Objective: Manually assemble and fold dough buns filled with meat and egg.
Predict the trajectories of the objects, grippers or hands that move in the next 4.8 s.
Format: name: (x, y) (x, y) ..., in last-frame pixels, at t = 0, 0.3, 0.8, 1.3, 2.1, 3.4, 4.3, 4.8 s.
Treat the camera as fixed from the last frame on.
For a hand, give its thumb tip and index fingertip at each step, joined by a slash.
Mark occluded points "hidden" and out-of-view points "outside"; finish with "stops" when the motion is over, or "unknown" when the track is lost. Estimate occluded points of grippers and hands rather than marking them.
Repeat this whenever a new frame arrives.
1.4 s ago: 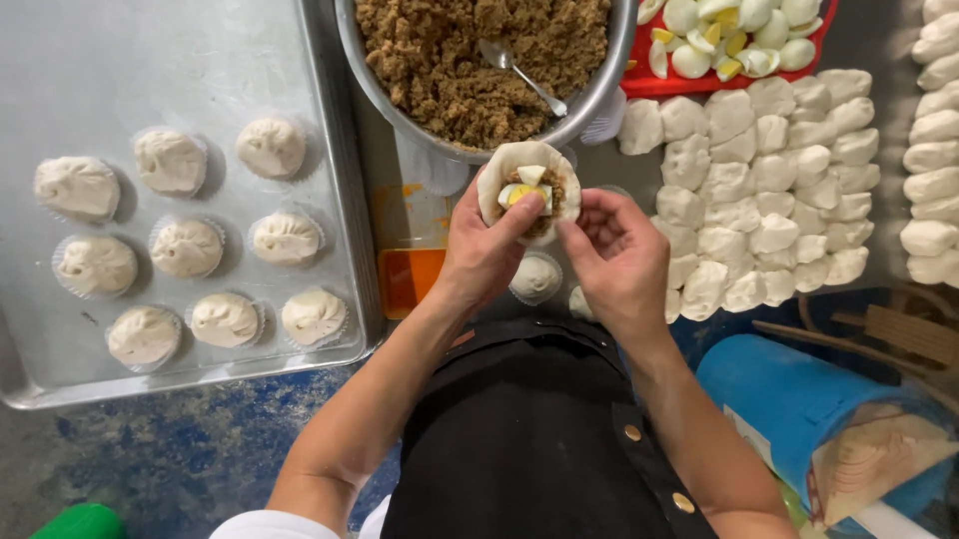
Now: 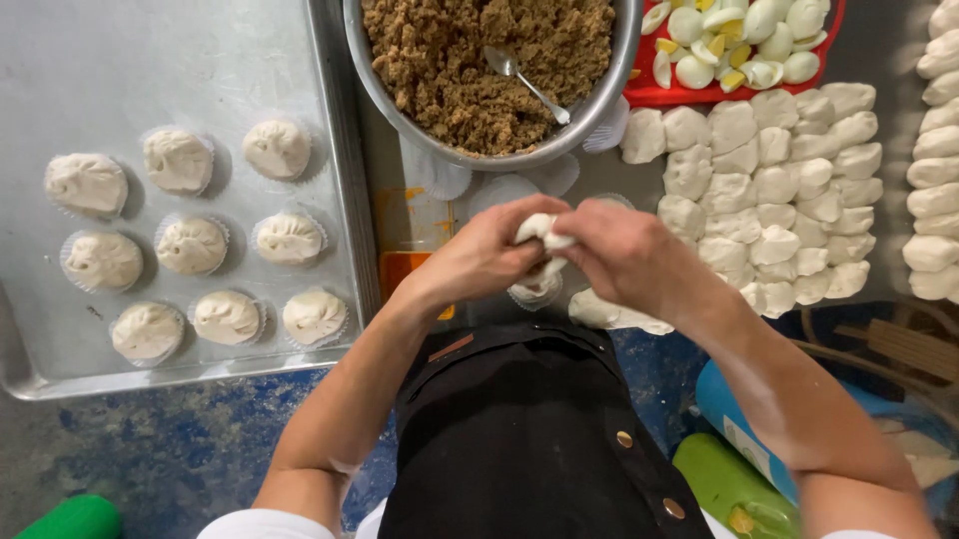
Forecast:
filled dough bun: (542, 240) (529, 219) (536, 206) (533, 190) (512, 211) (516, 198) (507, 227) (536, 220)
left hand: (549, 248)/(573, 219) (521, 230)/(522, 152) (530, 213)/(541, 166) (521, 198)/(521, 157) (470, 212)/(522, 176) (474, 171)/(529, 167) (476, 172)/(524, 211) (461, 240)/(475, 237)
right hand: (561, 244)/(559, 225) (557, 231)/(560, 213) (538, 226)/(551, 202) (530, 217)/(552, 198) (539, 223)/(542, 201) (535, 203)/(546, 176) (505, 265)/(512, 200) (524, 239)/(538, 202)

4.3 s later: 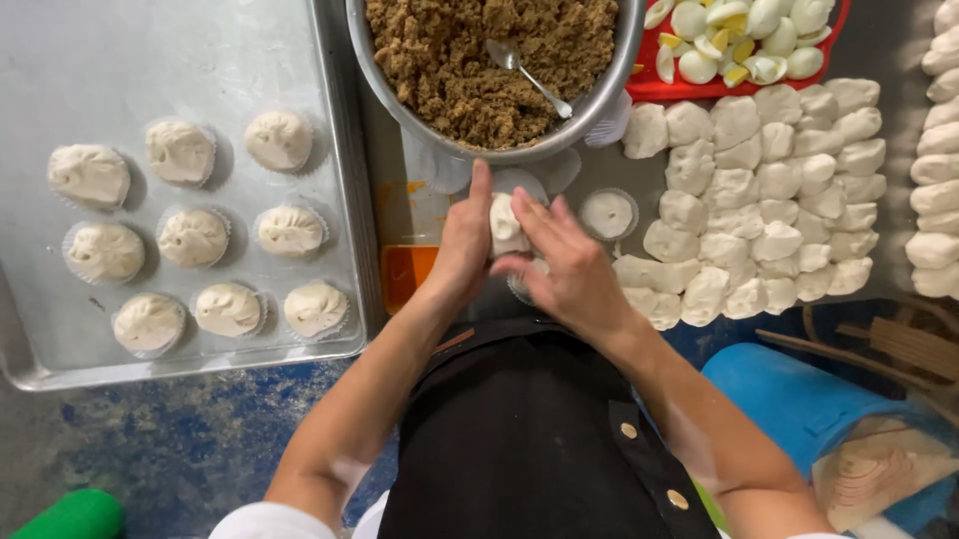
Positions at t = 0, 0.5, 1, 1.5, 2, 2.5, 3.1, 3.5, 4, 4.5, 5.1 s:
filled dough bun: (506, 223) (535, 217) (519, 235) (653, 256) (696, 233) (666, 262) (401, 285) (203, 303) (85, 219) stops
pleated bun in paper liner: (524, 283) (524, 283) (524, 283) (524, 283) (524, 283) (565, 308) (142, 391) (153, 373) (160, 378) stops
pleated bun in paper liner: (607, 213) (607, 213) (607, 213) (607, 213) (607, 213) (629, 233) (195, 329) (120, 320) (116, 297) stops
white dough piece: (608, 312) (608, 312) (608, 312) (608, 312) (608, 312) (608, 312) (608, 312) (608, 312) (608, 312) (608, 312) (724, 300)
white paper liner: hidden (513, 189) (509, 243) (652, 268) (707, 234) (674, 271) (406, 293) (208, 310) (89, 222) stops
left hand: (476, 167)/(524, 208) (460, 236)/(474, 235) (481, 179)/(524, 198) (567, 216)/(546, 185) (551, 293)/(547, 276) (593, 305)/(578, 296) (193, 361)/(207, 356) (207, 350)/(212, 346) (233, 360)/(194, 337) outside outside
right hand: (504, 260)/(512, 195) (523, 236)/(537, 199) (519, 258)/(514, 222) (694, 253)/(667, 242) (716, 181)/(705, 208) (625, 251)/(635, 207) (227, 352)/(213, 278) (148, 316)/(87, 242) (85, 256)/(27, 201) (542, 319)/(545, 302) (755, 297)/(758, 284)

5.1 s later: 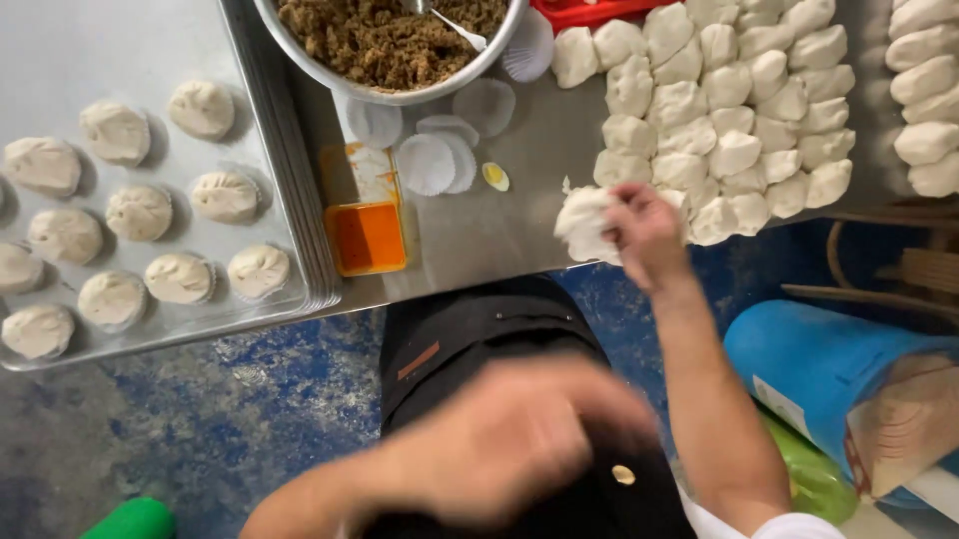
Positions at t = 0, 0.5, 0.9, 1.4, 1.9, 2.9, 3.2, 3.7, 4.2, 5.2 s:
white dough piece: (587, 220) (515, 245) (419, 221) (314, 191) (321, 121) (305, 131) (305, 121) (347, 44) (268, 46) (334, 19)
metal spoon: (451, 24) (451, 24) (451, 24) (451, 24) (451, 24) (407, 76) (422, 96) (394, 61) (416, 74) (406, 43)
left hand: (576, 438)/(630, 433) (456, 157)/(529, 139) (347, 135)/(440, 74) (273, 107)/(337, 63) (372, 160)/(403, 159) (342, 156)/(340, 144) (345, 155)/(344, 140) (341, 67)/(368, 52) (291, 68)/(306, 63) (365, 42)/(362, 31)
right hand: (611, 208)/(612, 196) (523, 222)/(514, 209) (373, 158)/(491, 91) (396, 198)/(407, 175) (376, 152)/(375, 82) (416, 72)/(417, 79) (427, 89)/(431, 97) (418, 89)/(401, 66) (424, 64)/(415, 70) (426, 65)/(412, 37)

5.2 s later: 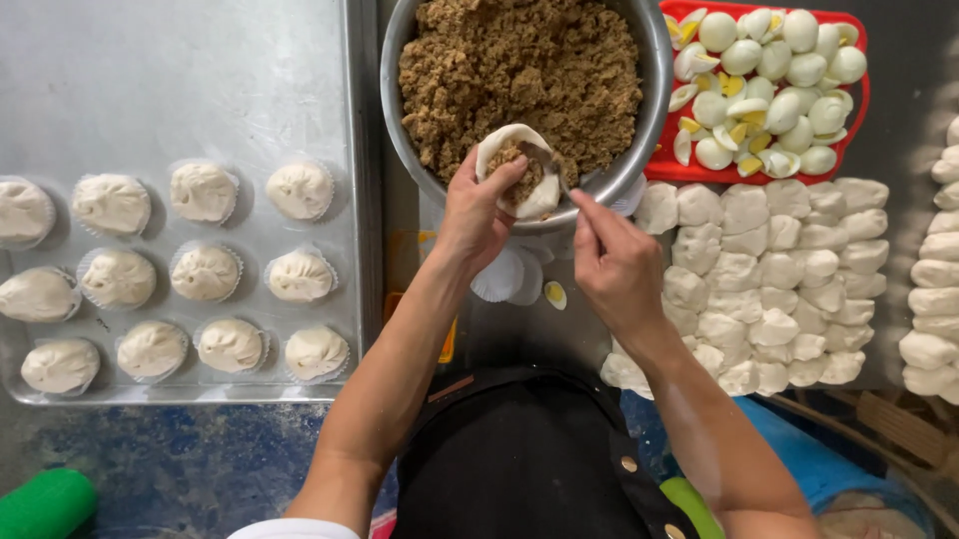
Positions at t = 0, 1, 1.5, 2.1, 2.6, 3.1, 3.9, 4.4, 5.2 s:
white dough piece: (517, 171) (500, 210) (524, 258) (548, 308) (543, 288) (560, 299) (576, 311) (568, 291) (567, 303)
boiled egg wedge: (554, 295) (554, 295) (585, 277) (548, 301) (542, 283) (565, 299) hidden hidden hidden
left hand: (518, 161)/(514, 140) (507, 215)/(501, 176) (516, 252)/(527, 225) (553, 306)/(557, 264) (537, 297)/(532, 244) (570, 312)/(571, 266) (570, 330)/(591, 272) (559, 300)/(571, 250) (532, 333)/(565, 252)
right hand: (581, 220)/(576, 190) (583, 275)/(591, 260) (584, 289)/(589, 270) (586, 329)/(579, 304) (591, 320)/(600, 296) (595, 313)/(610, 301) (584, 328)/(589, 311) (578, 315)/(590, 300) (573, 317)/(589, 291)

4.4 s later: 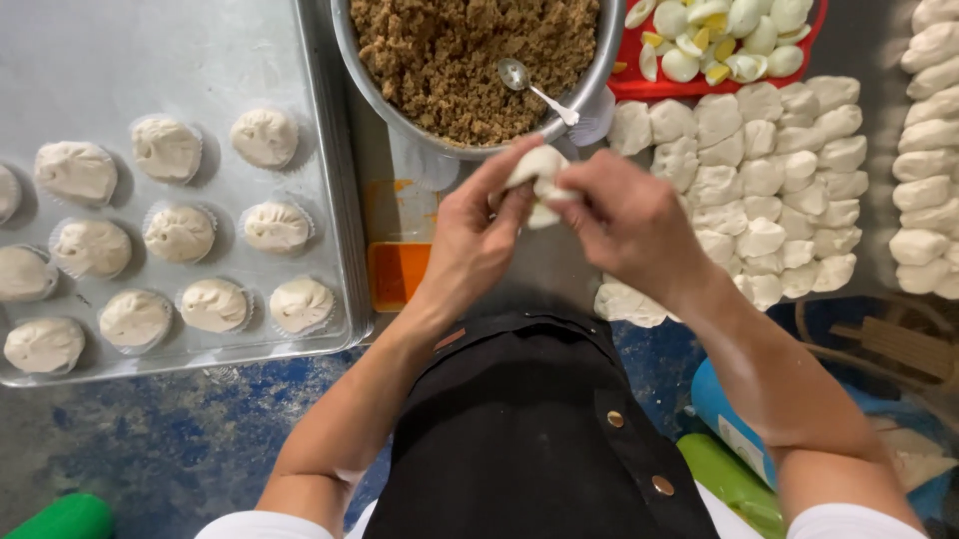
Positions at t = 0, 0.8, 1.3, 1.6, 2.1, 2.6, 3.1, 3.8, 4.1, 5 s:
white dough piece: (539, 183) (533, 171) (528, 197) (534, 212) (529, 176) (524, 194) (505, 247) (477, 225) (555, 218) hidden
white dough piece: (629, 127) (629, 127) (629, 127) (629, 127) (629, 127) (629, 127) (629, 127) (629, 127) (629, 127) (597, 247)
white paper liner: (482, 200) (482, 200) (482, 200) (482, 200) (482, 200) (482, 200) (482, 200) (469, 220) (557, 204) hidden
left hand: (532, 195)/(538, 142) (492, 186)/(523, 118) (479, 237)/(531, 167) (483, 210)/(561, 178) (451, 150)/(532, 140) (478, 171)/(539, 157) (457, 219)/(511, 224) (436, 220)/(474, 225) (425, 203)/(443, 207) (504, 162)/(556, 144)
right hand: (551, 205)/(562, 187) (544, 200)/(556, 168) (564, 213)/(580, 165) (561, 231)/(570, 196) (559, 191)/(566, 172) (540, 205)/(549, 183) (512, 265)/(520, 220) (483, 242)/(467, 211) (544, 237)/(564, 192) (628, 222)/(626, 212)

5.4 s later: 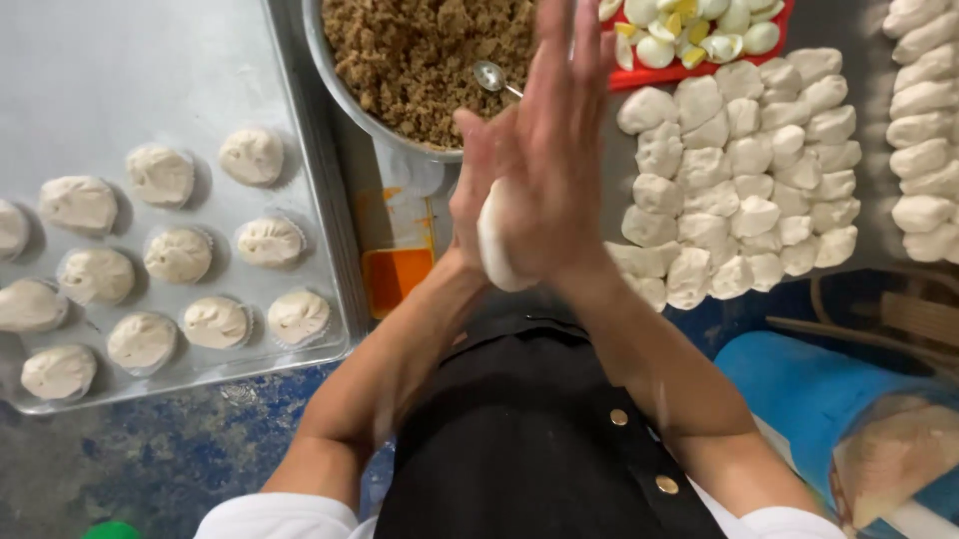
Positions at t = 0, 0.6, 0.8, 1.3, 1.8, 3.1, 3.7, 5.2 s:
white dough piece: (502, 235) (448, 204) (459, 167) (373, 178) (366, 171) (422, 109) (451, 90) (414, 102)
metal spoon: (506, 85) (506, 85) (506, 85) (495, 71) (440, 106) (486, 71) (484, 80) (505, 70)
left hand: (479, 132)/(551, 77) (377, 116)/(431, 111) (394, 146)/(455, 174) (371, 169)/(387, 168) (355, 160)/(367, 149) (412, 82)/(422, 79) (446, 71)/(445, 60) (402, 75)/(413, 71)
right hand: (482, 131)/(550, 43) (495, 215)/(500, 194) (454, 205)/(460, 182) (504, 84)/(519, 85) (446, 101)/(446, 111) (504, 81)/(492, 74) (503, 117)/(495, 86) outside

